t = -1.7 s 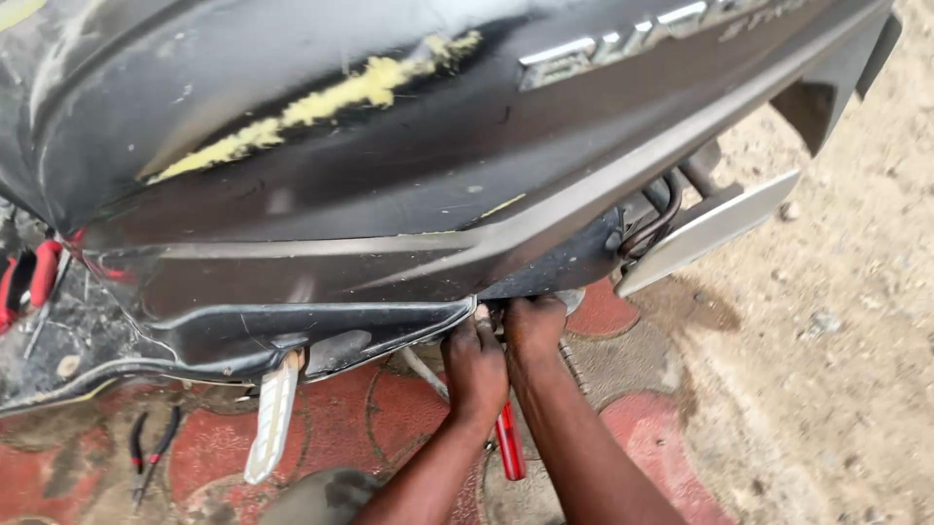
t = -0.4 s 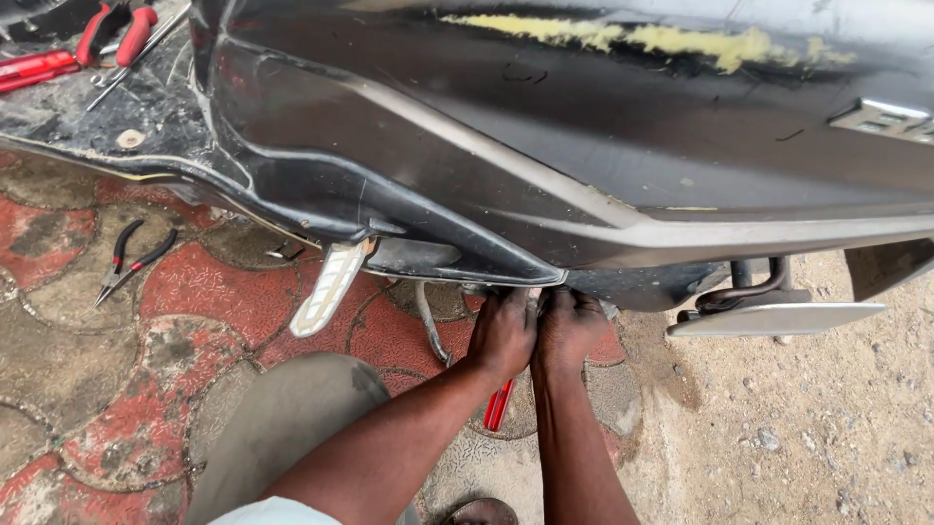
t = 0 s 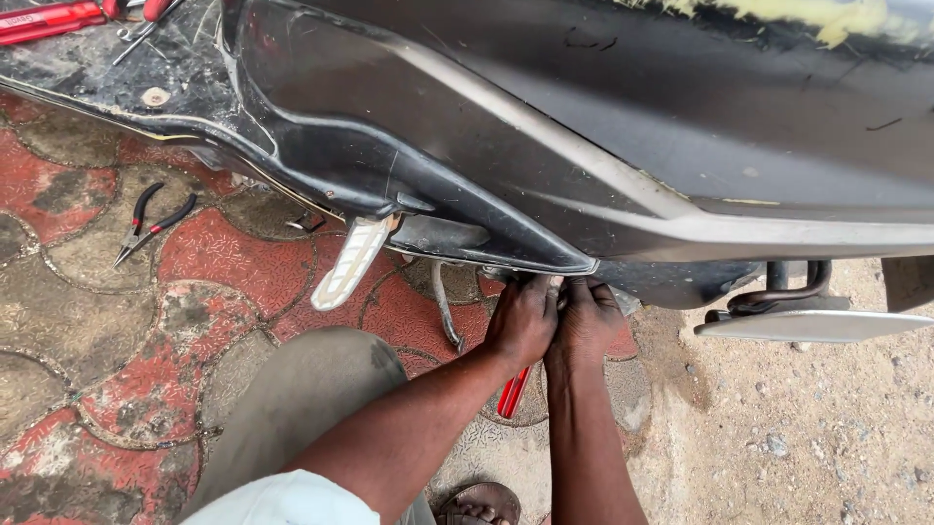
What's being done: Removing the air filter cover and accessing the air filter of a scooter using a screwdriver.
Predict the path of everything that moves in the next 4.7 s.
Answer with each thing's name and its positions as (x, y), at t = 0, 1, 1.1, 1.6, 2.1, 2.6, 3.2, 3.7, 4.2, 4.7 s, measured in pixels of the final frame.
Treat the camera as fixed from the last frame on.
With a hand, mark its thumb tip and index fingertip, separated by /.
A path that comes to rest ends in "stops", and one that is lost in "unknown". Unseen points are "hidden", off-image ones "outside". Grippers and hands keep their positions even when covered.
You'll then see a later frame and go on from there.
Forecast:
red-handled screwdriver: (518, 379) (498, 360) (499, 360) (507, 363) (520, 364) (504, 353) (513, 350) (527, 347) (489, 355) (524, 356)
left hand: (554, 287)/(557, 270) (550, 273)/(542, 268) (546, 276)/(543, 269) (553, 269)/(551, 266) (567, 270)/(559, 263) (561, 261)/(552, 258) (567, 262)/(564, 260) (565, 261)/(561, 256) (556, 266)/(554, 262) (558, 268)/(557, 262)
right hand: (576, 270)/(574, 275) (573, 252)/(580, 255) (572, 255)/(579, 253) (575, 250)/(583, 250) (584, 251)/(588, 251) (580, 246)/(585, 244) (587, 245)/(590, 242) (584, 243)/(584, 244) (583, 243)/(589, 240) (584, 237)/(594, 233)

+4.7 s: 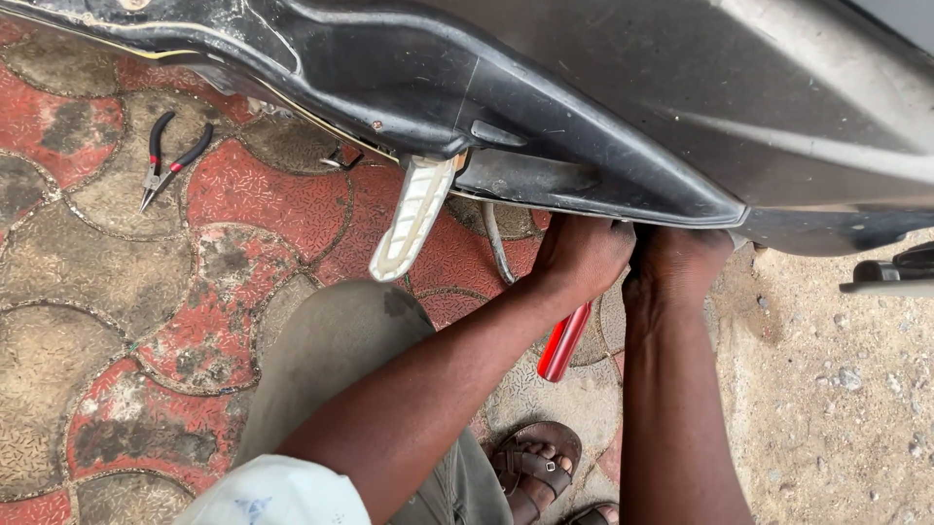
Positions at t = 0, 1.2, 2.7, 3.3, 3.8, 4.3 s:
red-handled screwdriver: (572, 324) (571, 312) (659, 269) (676, 300) (667, 295) (658, 286)
left hand: (623, 220)/(622, 212) (650, 203)/(643, 199) (656, 166)/(652, 196) (683, 187)/(662, 206) (716, 215)/(692, 213) (683, 201)/(653, 209)
right hand: (666, 183)/(678, 177) (690, 177)/(684, 176) (640, 322)/(621, 310) (675, 326)/(661, 306) (663, 319)/(657, 316) (651, 306)/(645, 301)

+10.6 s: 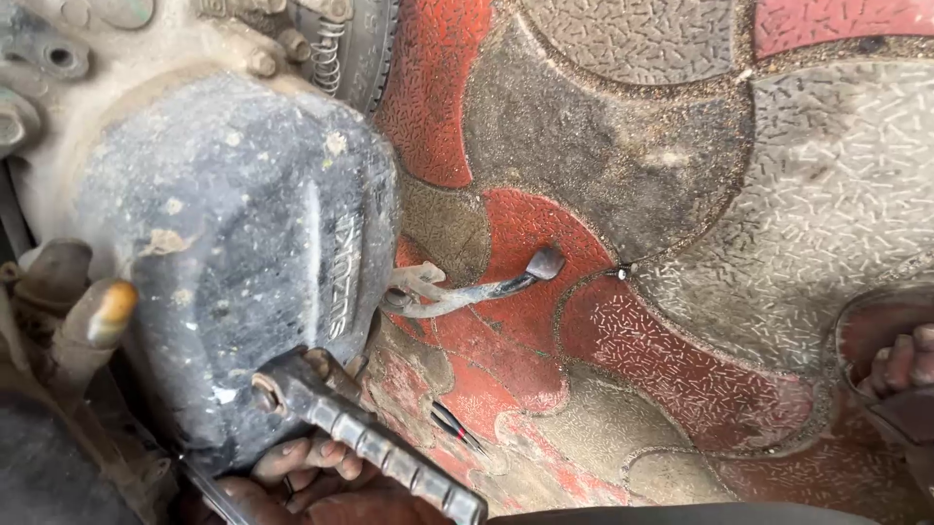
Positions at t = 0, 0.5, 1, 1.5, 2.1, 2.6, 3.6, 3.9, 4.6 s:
red-handled screwdriver: hidden hidden hidden outside outside outside outside (642, 317) (517, 458)

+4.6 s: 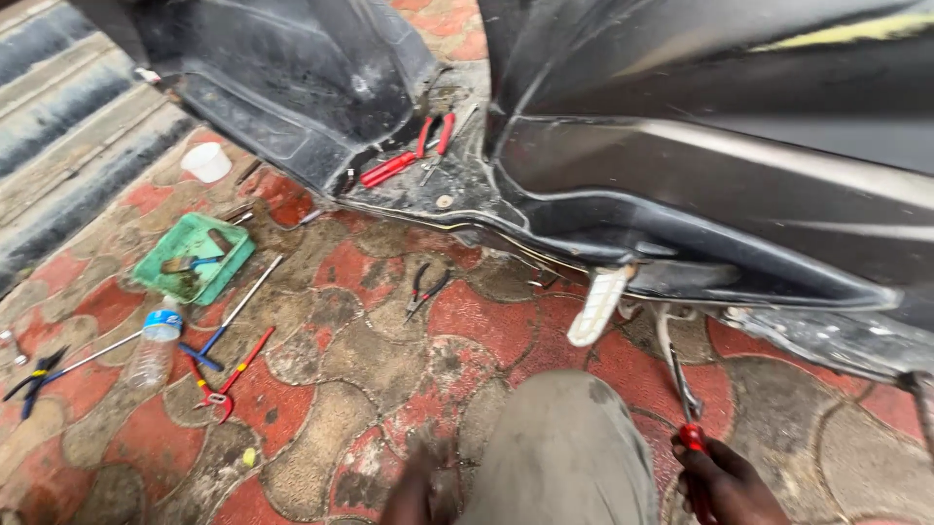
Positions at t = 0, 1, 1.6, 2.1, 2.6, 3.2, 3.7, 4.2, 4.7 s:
red-handled screwdriver: (690, 430) (754, 419) (760, 427) (762, 407) (757, 394) (789, 417) (755, 400) (704, 387) (658, 375)
right hand: (685, 452)/(679, 451) (757, 443)/(741, 426) (770, 461)/(742, 436) (755, 436)/(758, 424) (766, 426)/(735, 412) (794, 444)/(781, 415) (766, 431)/(739, 407) unknown

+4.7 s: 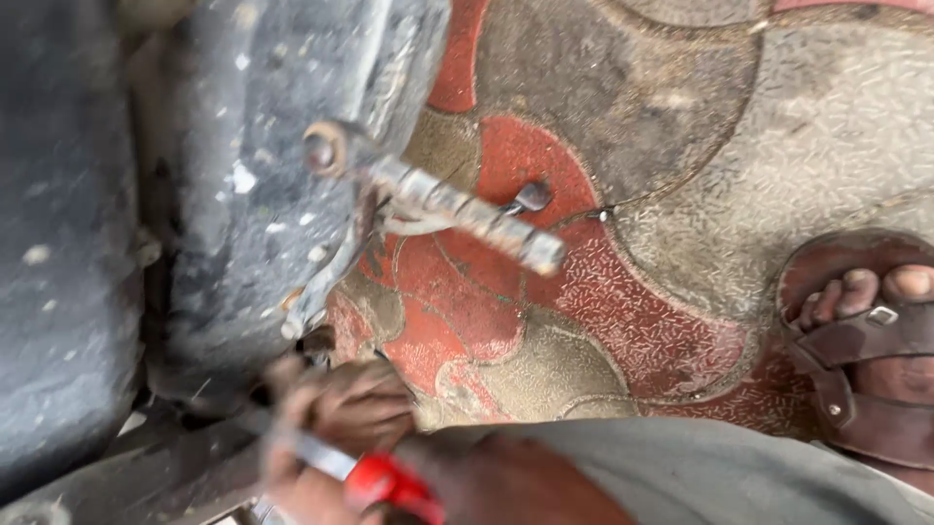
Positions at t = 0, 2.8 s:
red-handled screwdriver: (358, 472) outside
left hand: (327, 468)/(340, 453) outside
right hand: outside/(408, 487) outside

